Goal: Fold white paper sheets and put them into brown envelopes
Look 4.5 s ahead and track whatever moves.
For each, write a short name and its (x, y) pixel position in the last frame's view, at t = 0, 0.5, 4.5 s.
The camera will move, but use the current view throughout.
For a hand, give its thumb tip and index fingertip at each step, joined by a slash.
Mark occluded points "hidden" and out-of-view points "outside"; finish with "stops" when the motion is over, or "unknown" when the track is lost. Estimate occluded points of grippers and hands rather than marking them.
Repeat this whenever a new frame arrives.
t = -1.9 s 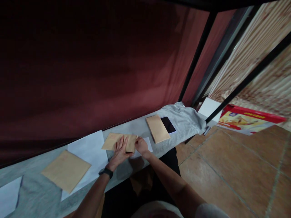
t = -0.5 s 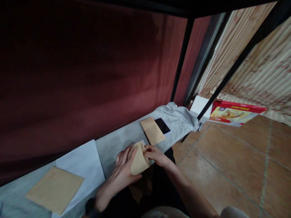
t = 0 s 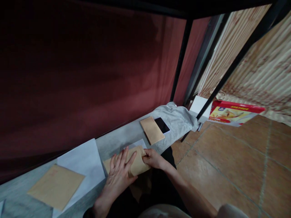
brown envelope: (129, 162) (130, 162) (122, 165)
left hand: (134, 173)/(135, 153) (135, 172)/(133, 152) (118, 175)/(117, 157)
right hand: (140, 161)/(138, 162) (144, 156)/(142, 157) (133, 153)/(131, 153)

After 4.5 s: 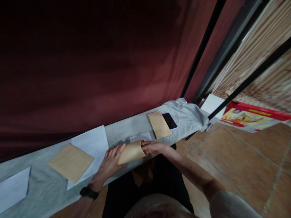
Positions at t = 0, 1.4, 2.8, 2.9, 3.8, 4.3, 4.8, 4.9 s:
brown envelope: (128, 153) (122, 152) (133, 148) (134, 148) (135, 135) stops
folded white paper: (141, 138) (144, 141) (148, 140) (148, 139) (151, 139) hidden hidden hidden
left hand: (124, 162)/(124, 145) (118, 162)/(114, 145) (131, 158)/(128, 139) (131, 157)/(128, 139) (132, 149)/(134, 148) (139, 148)/(137, 146) (132, 147)/(132, 144) (132, 146)/(131, 143)
right hand: (139, 143)/(137, 144) (154, 140)/(152, 141) (147, 144)/(146, 146) (148, 144)/(147, 143) (145, 142)/(146, 142) (145, 142)/(147, 143) (148, 145)/(147, 144) (149, 145)/(147, 142)

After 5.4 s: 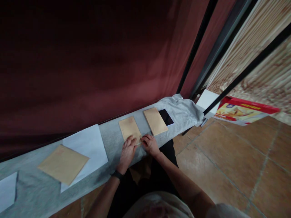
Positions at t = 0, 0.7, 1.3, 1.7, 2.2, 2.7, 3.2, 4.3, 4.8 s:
left hand: (135, 146)/(136, 140) (132, 148)/(137, 142) (134, 146)/(136, 143) (135, 125)/(133, 119) (137, 134)/(137, 126) (139, 153)/(139, 143) (139, 154)/(139, 143) (139, 157)/(137, 146) (139, 134)/(138, 128)
right hand: (142, 143)/(140, 140) (142, 142)/(140, 139) (141, 145)/(139, 140) (141, 144)/(138, 141) (143, 145)/(140, 142) (142, 142)/(138, 140) (132, 129)/(130, 123) (142, 153)/(139, 145) (142, 152)/(139, 144)

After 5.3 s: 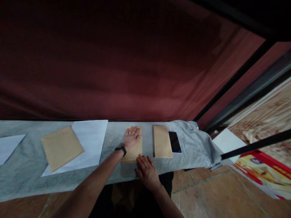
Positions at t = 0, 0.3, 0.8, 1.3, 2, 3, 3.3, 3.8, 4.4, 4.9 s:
brown envelope: (133, 145) (133, 141) (133, 143) (133, 143) (133, 142) (134, 142) (134, 142) (138, 138) (135, 144) (135, 143)
left hand: (139, 136)/(140, 130) (139, 153)/(141, 143) (130, 163)/(134, 157) (128, 159)/(132, 156) (143, 153)/(145, 146) (126, 165)/(127, 155) (126, 156)/(124, 147) (138, 153)/(133, 144) (129, 158)/(129, 150) (141, 146)/(143, 139)
right hand: (137, 170)/(137, 159) (137, 170)/(136, 160) (137, 170)/(137, 160) (141, 158)/(138, 156) (132, 170)/(132, 160) (131, 169)/(133, 159) (131, 166)/(133, 158) unknown

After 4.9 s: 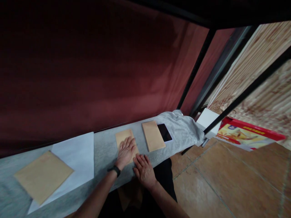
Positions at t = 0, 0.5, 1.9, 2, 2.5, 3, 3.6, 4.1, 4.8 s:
left hand: (134, 147)/(134, 140) (134, 142)/(135, 135) (129, 182)/(134, 165) (129, 182)/(134, 165) (130, 181)/(134, 165) (131, 177)/(131, 163) (136, 150)/(135, 141) (133, 162)/(134, 151) (134, 159)/(136, 155)
right hand: (133, 169)/(133, 159) (134, 169)/(133, 158) (129, 147)/(129, 140) (129, 148)/(130, 140) (135, 171)/(136, 158) (135, 170)/(136, 159) (135, 170)/(134, 160) (136, 170)/(134, 160) (140, 151)/(136, 148)

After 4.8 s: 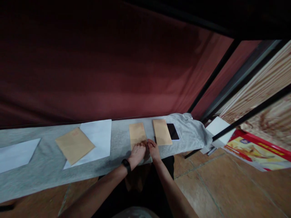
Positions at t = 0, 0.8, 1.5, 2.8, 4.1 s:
brown envelope: (138, 136) (139, 137) (140, 137) (148, 132) (163, 131)
left hand: (144, 148)/(145, 145) (135, 148)/(135, 150) (143, 160)/(140, 149) (146, 145)/(142, 140) (146, 153)/(147, 152)
right hand: (150, 142)/(146, 139) (140, 158)/(139, 150) (141, 159)/(141, 150) (151, 146)/(148, 148) (162, 139)/(162, 146)

